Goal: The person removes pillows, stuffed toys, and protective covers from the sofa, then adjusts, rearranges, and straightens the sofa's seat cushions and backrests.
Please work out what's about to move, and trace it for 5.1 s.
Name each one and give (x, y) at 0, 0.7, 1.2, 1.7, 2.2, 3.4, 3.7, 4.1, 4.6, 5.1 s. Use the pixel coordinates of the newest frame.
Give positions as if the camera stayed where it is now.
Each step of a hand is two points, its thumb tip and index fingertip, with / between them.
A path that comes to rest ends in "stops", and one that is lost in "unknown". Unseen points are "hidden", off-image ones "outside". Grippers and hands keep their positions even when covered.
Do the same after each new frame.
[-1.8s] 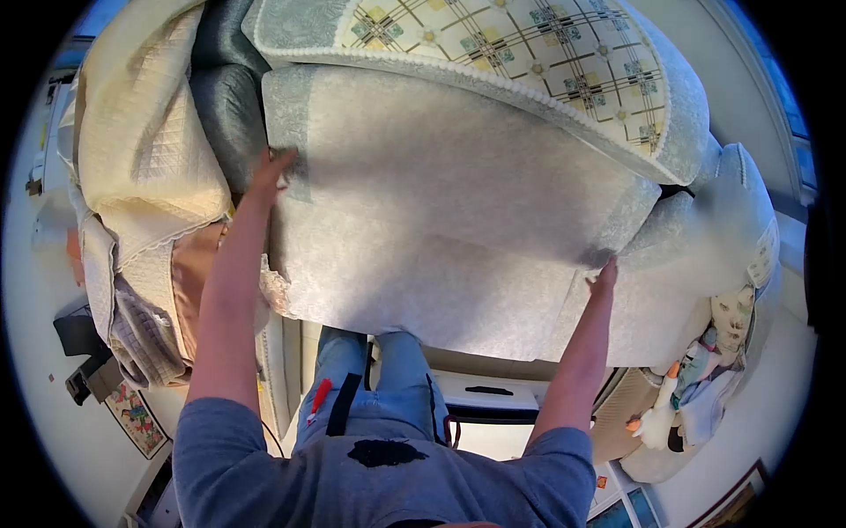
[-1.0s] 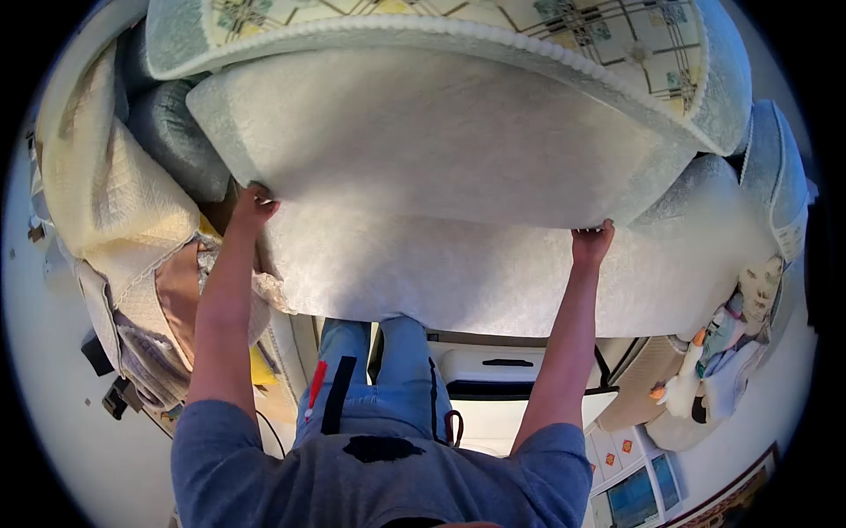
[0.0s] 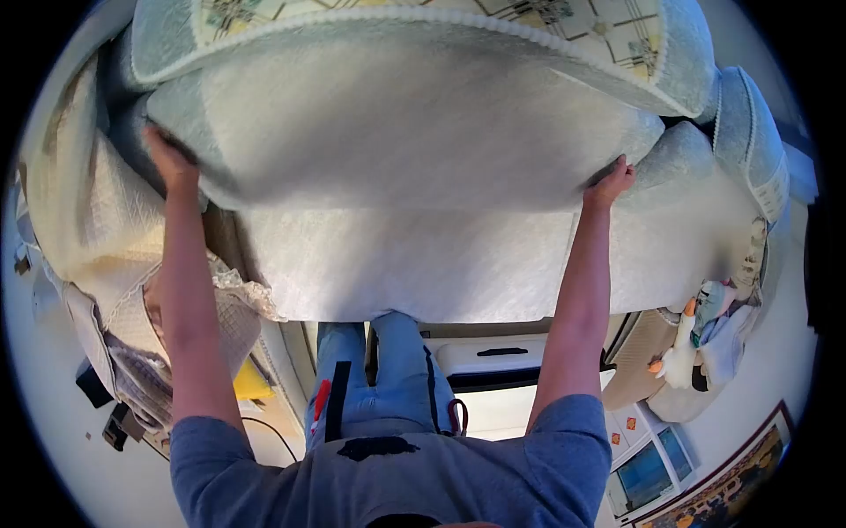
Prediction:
plaid floral backrest cover: (436, 11) (436, 11) (436, 11) outside outside outside stops
beige quilted sofa cover: (139, 383) (139, 383) (139, 383) (139, 383) (139, 383) (139, 383) (141, 388) (164, 448) (176, 456) (179, 442)
left hand: (149, 128)/(164, 116) (282, 175)/(269, 183) (272, 191)/(266, 184) (162, 56)/(175, 57) (190, 108)/(206, 106) (158, 413)/(142, 419) (151, 406)/(146, 403) (154, 482)/(150, 478) (173, 492)/(170, 483) (209, 482)/(201, 475)
right hand: (622, 160)/(621, 154) (562, 194)/(538, 183) (566, 163)/(610, 146) (654, 79)/(660, 32) (643, 69)/(651, 24) (488, 255)/(490, 220) (402, 356)/(398, 332) (291, 379)/(280, 360) (199, 467)/(180, 443) (178, 459)/(172, 437)

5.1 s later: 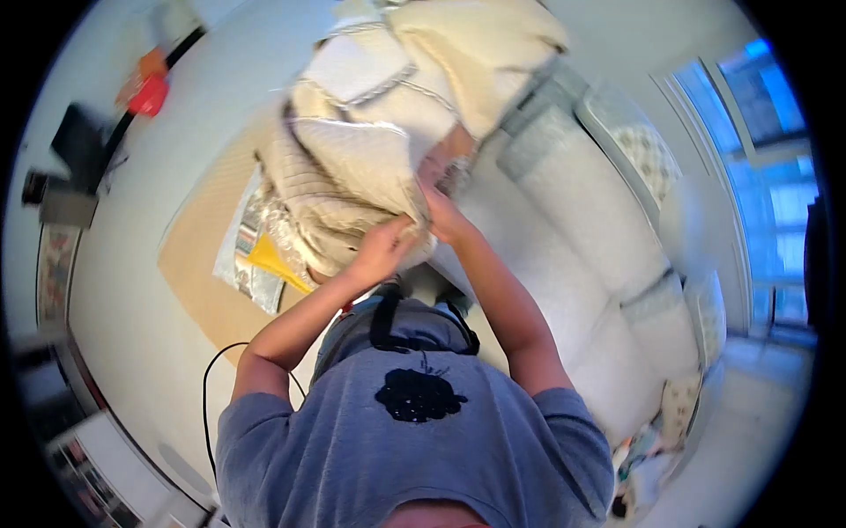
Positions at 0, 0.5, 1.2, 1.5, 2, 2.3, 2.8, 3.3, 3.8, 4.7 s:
pale grey sofa back cushion: (588, 205) (588, 205) (588, 205) (588, 205) (588, 205) (588, 205) (588, 205) (588, 205) (587, 202) (568, 210)
beige quilted sofa cover: (350, 191) (361, 193) (372, 208) (369, 216) (422, 186) (426, 174) (371, 159) (373, 158) (373, 158) (371, 168)
quilted cover with pink satin and lace trim: (443, 148) (443, 148) (443, 148) (443, 148) (443, 148) (443, 148) (443, 148) (443, 148) (443, 148) (473, 163)
left hand: (416, 235)/(414, 221) (412, 229)/(414, 214) (357, 161)/(364, 149) (428, 222)/(442, 206) (429, 226)/(447, 186) (371, 88)/(369, 63) (364, 96)/(353, 80) (456, 131)/(449, 112) (542, 163)/(531, 146) (446, 135)/(446, 128)
right hand: (413, 184)/(401, 175) (416, 210)/(410, 202) (437, 233)/(438, 230) (425, 251)/(423, 224) (474, 199)/(469, 183) (511, 213)/(502, 190) (553, 267)/(549, 260) (605, 296)/(600, 295) (643, 261)/(644, 269) (633, 266)/(644, 272)

